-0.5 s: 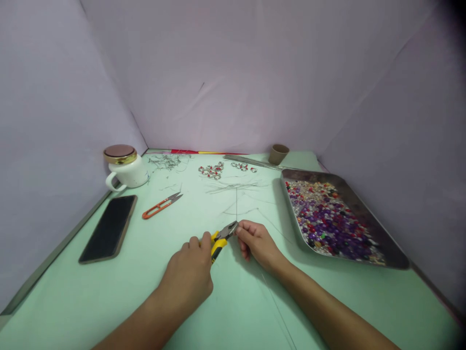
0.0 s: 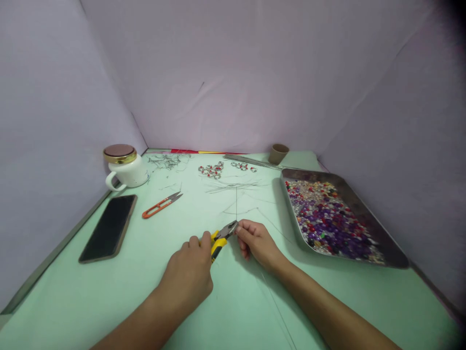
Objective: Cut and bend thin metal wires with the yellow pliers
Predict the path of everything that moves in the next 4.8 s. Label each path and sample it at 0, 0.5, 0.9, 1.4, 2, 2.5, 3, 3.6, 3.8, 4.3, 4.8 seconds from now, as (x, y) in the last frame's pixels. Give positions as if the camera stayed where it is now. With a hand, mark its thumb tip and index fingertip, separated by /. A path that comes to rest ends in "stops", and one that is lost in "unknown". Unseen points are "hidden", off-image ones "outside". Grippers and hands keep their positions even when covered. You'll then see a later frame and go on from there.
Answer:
yellow and black pliers: (219, 240) (219, 240) (219, 240) (219, 240) (219, 240) (219, 240) (219, 240) (212, 241) (209, 250) (213, 252) (214, 252)
long thin metal wire: (252, 254) (252, 254) (252, 254) (252, 253) (252, 253) (252, 253) (252, 254) (255, 256) (255, 255) (257, 253) (263, 248)
left hand: (200, 264)/(208, 243) (200, 264)/(208, 242) (200, 266)/(208, 241) (198, 266)/(208, 241) (199, 265)/(208, 240) (199, 265)/(208, 241) (199, 265)/(208, 241) (203, 259)/(207, 256) (207, 271)/(211, 264) (218, 277)/(218, 266) (217, 277)/(222, 268)
right hand: (234, 228)/(239, 238) (235, 229)/(238, 238) (234, 229)/(239, 238) (234, 229)/(239, 238) (234, 227)/(239, 238) (234, 228)/(239, 238) (234, 228)/(239, 239) (235, 226)/(230, 236) (236, 227)/(233, 236) (240, 229)/(242, 240) (242, 229)/(249, 237)

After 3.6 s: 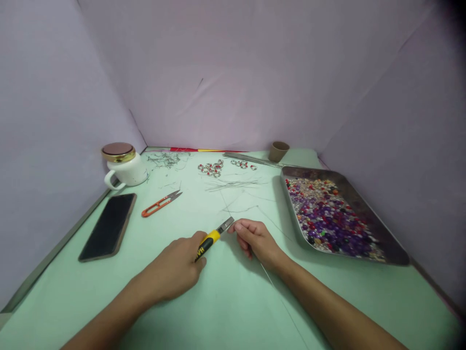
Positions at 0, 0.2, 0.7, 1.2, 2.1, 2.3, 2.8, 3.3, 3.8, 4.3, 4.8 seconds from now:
yellow and black pliers: (212, 239) (209, 249) (213, 250) (214, 250) (215, 251) (216, 251) (211, 241) (214, 246) stops
long thin metal wire: (255, 254) (255, 253) (257, 251) (262, 246) (263, 244) (263, 244) (255, 237) (257, 239) (257, 240) (259, 238) (261, 239)
left hand: (202, 257)/(206, 254) (207, 269)/(211, 262) (218, 275)/(218, 264) (216, 276)/(221, 266) (217, 272)/(215, 269) (219, 283)/(216, 269) (211, 263)/(210, 260) (213, 268)/(214, 265) (216, 273)/(220, 267) (215, 273)/(219, 267) (216, 264)/(220, 260)
right hand: (235, 224)/(229, 234) (236, 225)/(232, 235) (239, 227)/(241, 238) (242, 227)/(249, 235) (243, 228)/(252, 236) (243, 227)/(252, 235) (242, 223)/(240, 224) (243, 223)/(242, 223) (243, 223)/(242, 228) (241, 225)/(248, 230) (241, 226)/(248, 231)

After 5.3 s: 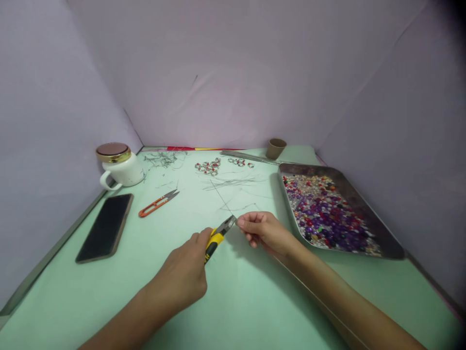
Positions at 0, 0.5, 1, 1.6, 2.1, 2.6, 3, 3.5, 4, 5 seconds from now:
yellow and black pliers: (215, 240) (212, 234) (213, 237) (207, 256) (210, 236) (206, 247) (205, 245) (207, 237) (202, 249) (202, 248)
long thin metal wire: (258, 240) (258, 242) (257, 242) (257, 241) (255, 243) (253, 247) stops
left hand: (203, 265)/(216, 236) (188, 257)/(205, 226) (191, 261)/(210, 230) (209, 284)/(219, 263) (188, 263)/(208, 231) (205, 274)/(211, 267) (200, 268)/(210, 259) (194, 259)/(210, 235) (204, 276)/(210, 264) (202, 273)/(206, 264)

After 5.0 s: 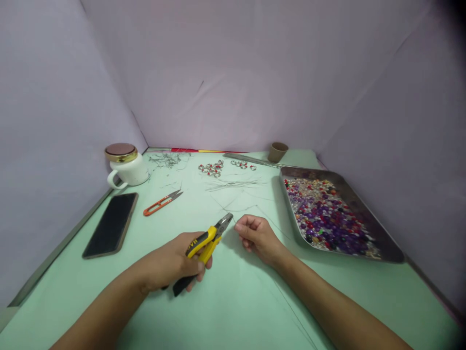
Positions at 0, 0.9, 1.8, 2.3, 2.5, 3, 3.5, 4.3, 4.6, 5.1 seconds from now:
yellow and black pliers: (206, 246) (205, 250) (208, 236) (208, 237) (210, 230) (204, 239) (209, 241) (209, 241) (209, 240) (212, 234)
left hand: (206, 269)/(210, 261) (207, 270)/(215, 255) (203, 258)/(213, 250) (204, 258)/(213, 250) (186, 253)/(205, 224) (200, 262)/(205, 258) (206, 266)/(213, 258) (207, 265)/(213, 258) (206, 261)/(210, 259) (192, 256)/(210, 227)

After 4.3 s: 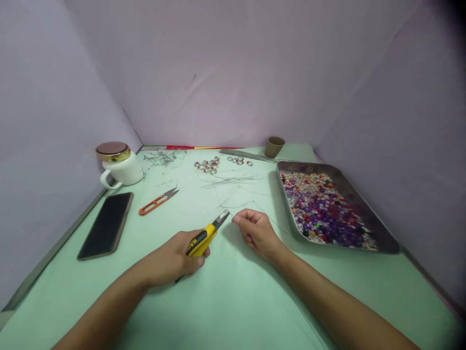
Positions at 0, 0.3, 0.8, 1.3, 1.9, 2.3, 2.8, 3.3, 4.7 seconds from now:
yellow and black pliers: (204, 239) (205, 237) (208, 232) (205, 249) (208, 230) (202, 250) (204, 227) (202, 246) (196, 220)
left hand: (203, 263)/(208, 256) (202, 259)/(205, 256) (188, 255)/(206, 224) (204, 274)/(208, 268) (186, 254)/(203, 222) (204, 274)/(206, 265) (183, 250)/(200, 218) (204, 271)/(208, 261) (181, 242)/(197, 215)

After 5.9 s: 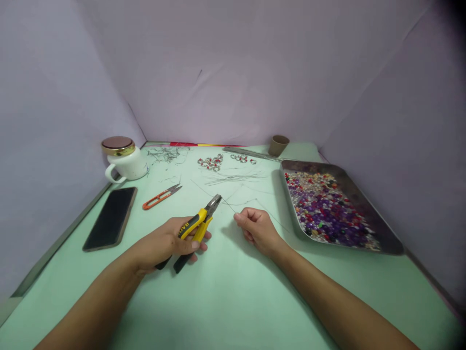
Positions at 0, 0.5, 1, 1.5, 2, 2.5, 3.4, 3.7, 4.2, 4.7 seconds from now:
yellow and black pliers: (197, 227) (197, 227) (196, 227) (206, 236) (208, 237) (208, 238) (214, 238) (220, 240) (221, 236) (217, 231)
long thin metal wire: (250, 230) (250, 230) (250, 231) (250, 239) (251, 241) (251, 242) (256, 244) (255, 245) (261, 243) (255, 238)
left hand: (202, 244)/(209, 232) (199, 248)/(206, 242) (202, 247)/(206, 240) (203, 260)/(207, 255) (211, 258)/(217, 250) (212, 258)/(216, 252) (214, 256)/(222, 240) (223, 264)/(227, 251) (215, 258)/(218, 249) (209, 257)/(213, 249)
right hand: (235, 215)/(243, 225) (235, 214)/(243, 226) (235, 215)/(244, 226) (237, 215)/(238, 222) (235, 214)/(238, 220) (235, 214)/(235, 219) (230, 215)/(227, 227) (231, 218)/(227, 227) (240, 215)/(229, 220) (260, 200)/(243, 210)

